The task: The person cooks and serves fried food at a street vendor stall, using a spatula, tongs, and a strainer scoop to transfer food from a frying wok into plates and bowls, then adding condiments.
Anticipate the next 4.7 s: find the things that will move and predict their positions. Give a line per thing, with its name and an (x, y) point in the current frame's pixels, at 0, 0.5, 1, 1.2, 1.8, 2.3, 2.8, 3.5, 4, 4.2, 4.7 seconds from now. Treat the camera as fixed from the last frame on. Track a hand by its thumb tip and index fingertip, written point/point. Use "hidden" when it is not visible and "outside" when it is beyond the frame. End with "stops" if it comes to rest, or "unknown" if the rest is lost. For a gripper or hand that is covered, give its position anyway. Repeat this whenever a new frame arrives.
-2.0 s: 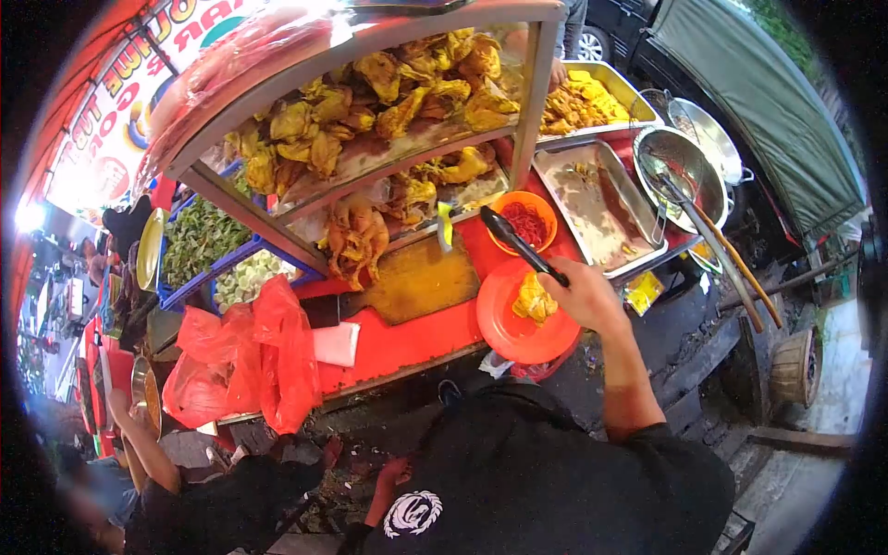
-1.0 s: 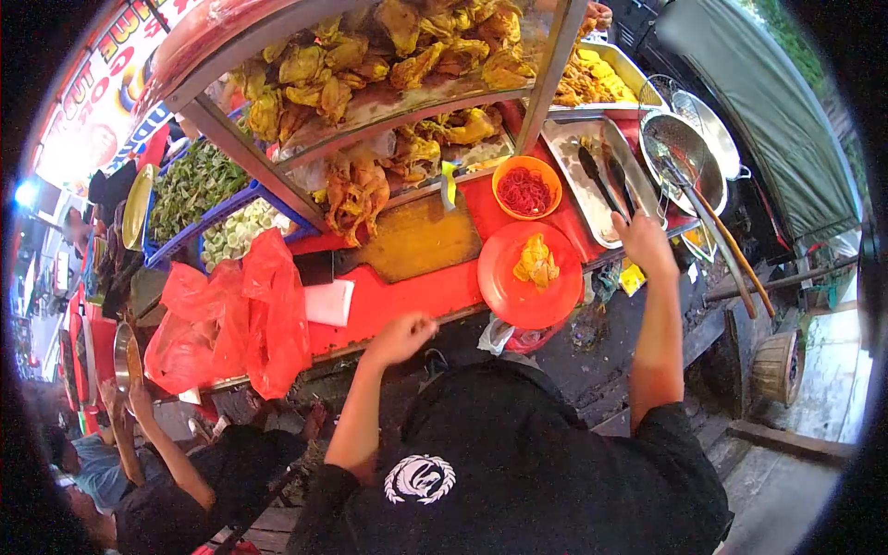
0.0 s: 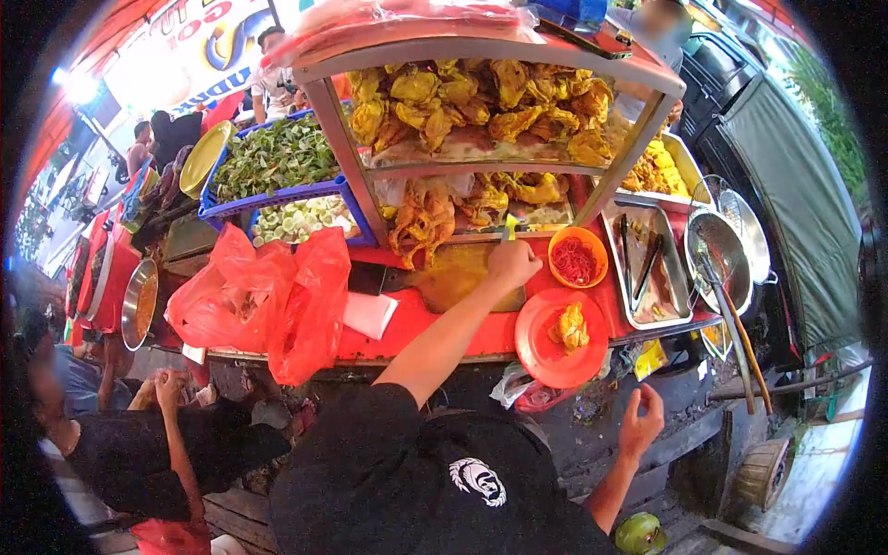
metal spatula with long light wooden handle: (735, 316) (735, 316) (735, 316) (735, 316) (735, 316) (735, 316) (750, 345) (784, 322) (762, 308) (769, 312) (777, 285)
wire strainer scoop with dark wooden handle: (720, 294) (720, 294) (720, 294) (720, 294) (720, 294) (720, 294) (738, 318) (747, 324) (728, 322) (728, 316) (744, 302)
left hand: (538, 267)/(527, 262) (623, 410)/(622, 408) (647, 481)/(638, 470) (654, 470)/(642, 460) (695, 415)/(685, 410) (724, 385)/(715, 390) (761, 371)/(755, 369) (764, 394)/(758, 392) (749, 387)/(744, 383) (748, 389)/(743, 376) (763, 380)/(755, 370)
right hand: (641, 393)/(649, 387) (624, 417)/(619, 404) (638, 501)/(638, 501) (659, 478)/(658, 479) (682, 438)/(681, 440) (768, 381)/(759, 381) (787, 378)/(780, 369) (800, 370)/(798, 348) (770, 339)/(770, 344) (778, 346)/(779, 354) (799, 312)/(794, 313)

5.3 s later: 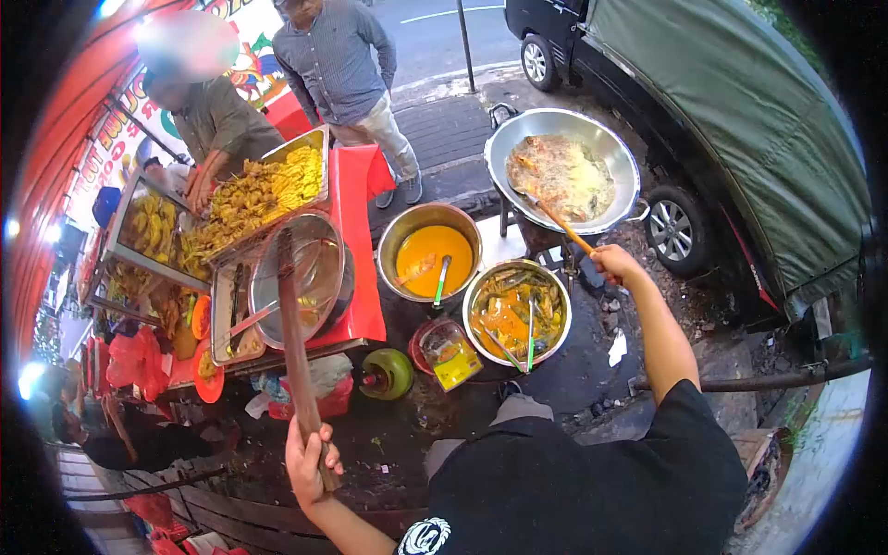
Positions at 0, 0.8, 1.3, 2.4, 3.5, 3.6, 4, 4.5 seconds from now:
metal spatula with long light wooden handle: (566, 230) (590, 235) (610, 223) (615, 222) (582, 222) (563, 228) (563, 218) (560, 229)
wire strainer scoop with dark wooden handle: (289, 284) (474, 213) (480, 208) (504, 184) (517, 165) (521, 162) (523, 164) (500, 163)
left hand: (314, 432)/(306, 406) (481, 302)/(477, 290) (486, 292)/(481, 280) (530, 230)/(529, 231) (519, 223)/(521, 219) (523, 223)/(524, 218) (525, 230)/(524, 227) (506, 225)/(505, 221)
right hand: (593, 255)/(592, 263) (631, 264)/(629, 270) (664, 235)/(657, 246) (659, 286)/(659, 285) (620, 267)/(615, 271) (600, 265)/(595, 271) (580, 258)/(582, 260) (590, 281)/(593, 284)

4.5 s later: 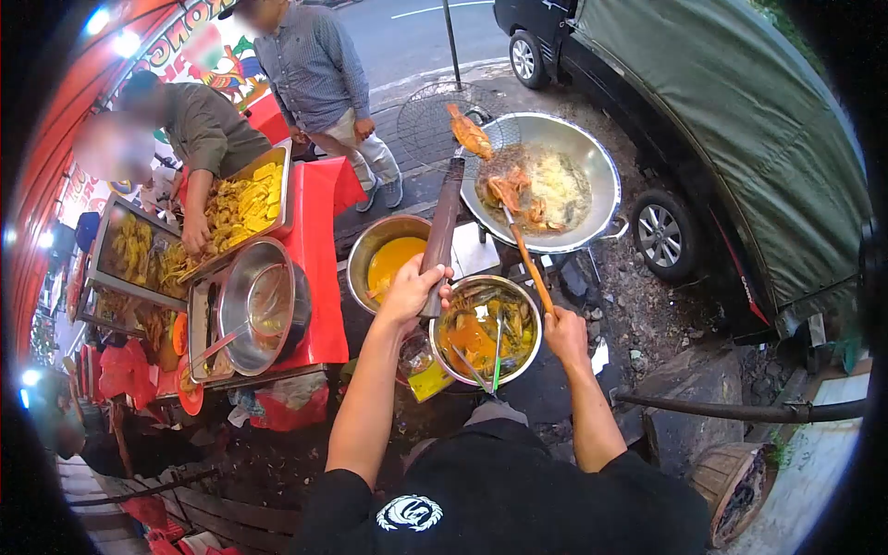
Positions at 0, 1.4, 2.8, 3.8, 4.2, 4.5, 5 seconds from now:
metal spatula with long light wooden handle: (523, 253) (539, 163) (531, 234) (608, 250) (570, 244) (630, 238) (587, 249)
wire strainer scoop with dark wooden handle: (451, 187) (481, 216) (460, 208) (474, 228) (477, 236) (469, 238) (463, 210)
left hand: (444, 267)/(445, 260) (489, 275)/(490, 276) (462, 277)/(463, 273) (484, 295)/(481, 286) (484, 306)/(483, 298) (470, 304)/(469, 297) (470, 305)/(469, 289)
right hand: (549, 315)/(553, 316) (584, 171)/(582, 166) (568, 289)/(570, 282) (658, 328)/(661, 316) (612, 319)/(617, 301) (668, 298)/(670, 296) (649, 257)/(648, 271)

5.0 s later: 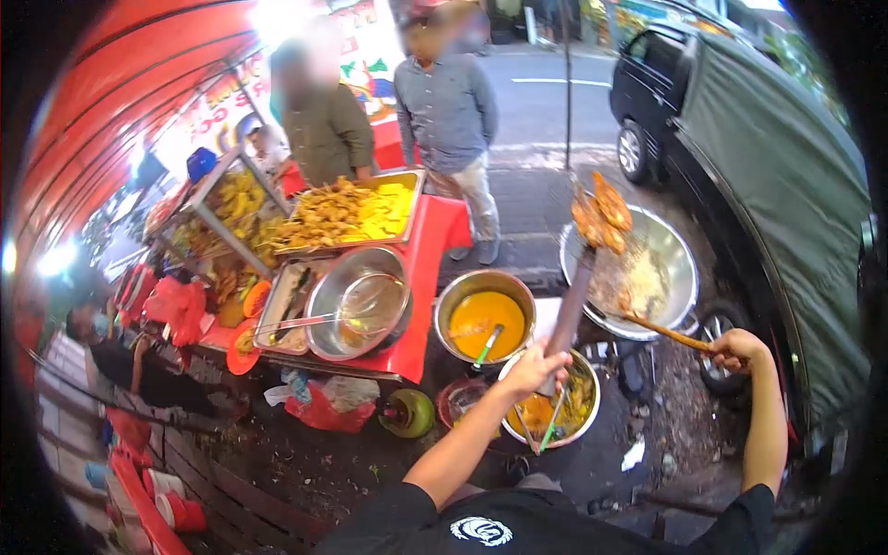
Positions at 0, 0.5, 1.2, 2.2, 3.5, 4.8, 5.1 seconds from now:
metal spatula with long light wooden handle: (666, 332) (670, 335) (636, 356) (654, 360) (656, 346) (632, 338) (654, 340)
wire strainer scoop with dark wooden handle: (581, 275) (587, 280) (550, 288) (561, 280) (581, 278) (588, 270) (582, 267)
left hand: (567, 355)/(567, 342) (562, 364)/(562, 353) (550, 367)/(550, 354) (555, 348)/(554, 340) (573, 348)/(573, 340) (565, 345)/(564, 336) (563, 343)/(562, 335)
right hand: (714, 347)/(710, 358) (709, 351)/(713, 359) (661, 394)/(668, 395) (690, 424)/(695, 423) (702, 384)/(707, 398) (647, 389)/(649, 390) (682, 402)/(686, 400)

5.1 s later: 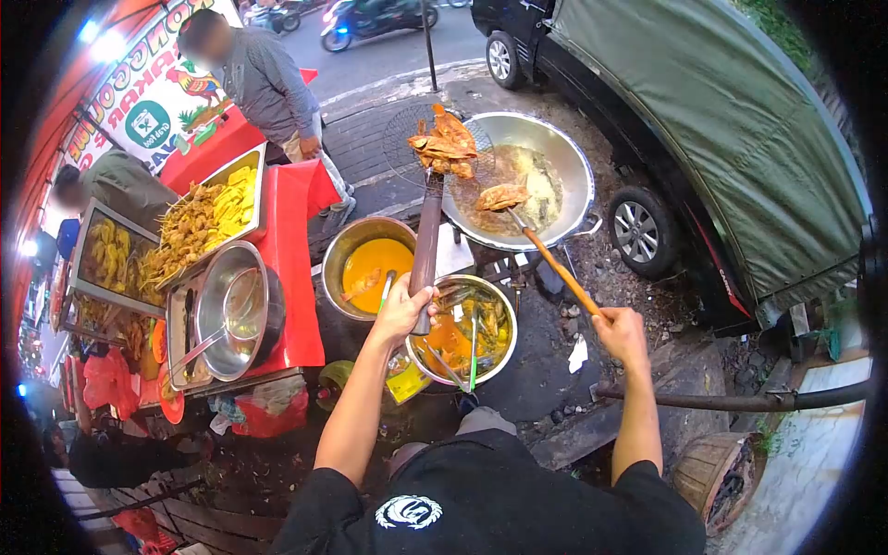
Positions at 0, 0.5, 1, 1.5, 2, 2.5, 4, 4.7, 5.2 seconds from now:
metal spatula with long light wooden handle: (545, 255) (600, 227) (571, 214) (579, 259) (543, 259) (499, 282) (246, 390) (241, 400) (451, 305)
wire strainer scoop with dark wooden handle: (431, 198) (452, 219) (477, 229) (471, 216) (418, 215) (221, 333) (212, 395) (201, 380) (220, 387)
left hand: (433, 289)/(431, 280) (453, 305)/(451, 293) (470, 323)/(468, 308) (458, 325)/(458, 304) (383, 364)/(391, 342) (244, 504)/(241, 469) (231, 511)/(232, 481) (225, 520)/(226, 487) (224, 496)/(230, 476)
right hand: (597, 318)/(601, 312) (651, 288)/(656, 284) (630, 296)/(632, 276) (595, 325)/(600, 316) (570, 320)/(569, 326) (524, 321)/(524, 331) (312, 443)/(319, 428) (321, 466)/(329, 450) (502, 368)/(505, 369)

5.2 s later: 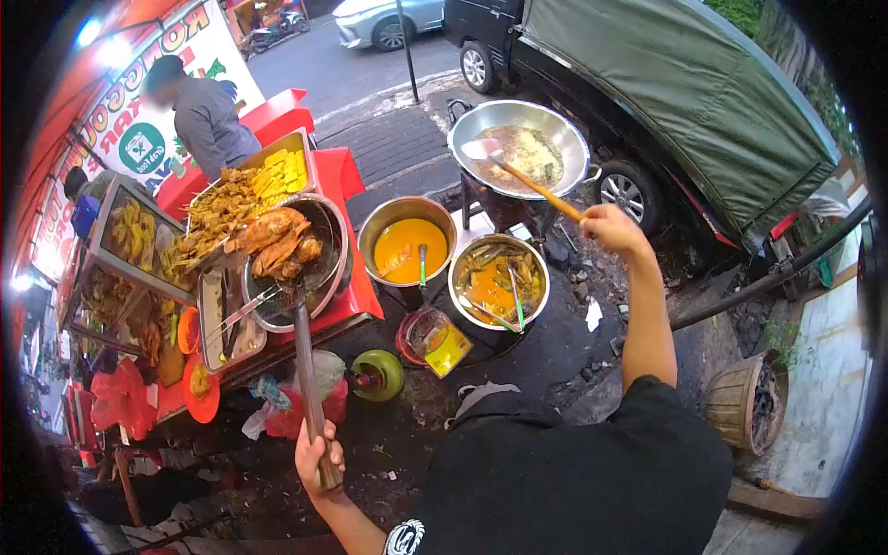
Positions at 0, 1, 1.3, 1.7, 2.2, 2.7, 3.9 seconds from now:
metal spatula with long light wooden handle: (537, 187) (562, 196) (560, 184) (586, 157) (606, 164) (559, 182) (543, 190)
left hand: (315, 438)/(318, 414) (399, 452)/(408, 451) (424, 441)/(428, 442) (427, 444)/(431, 444) (427, 434)/(430, 434) (428, 432)/(434, 434) (420, 451)/(416, 449)
right hand: (583, 226)/(584, 231) (585, 225)/(585, 226) (590, 212)/(588, 209) (616, 188)/(612, 188) (629, 188)/(629, 187) (580, 203)/(579, 207) (535, 221)/(538, 224)

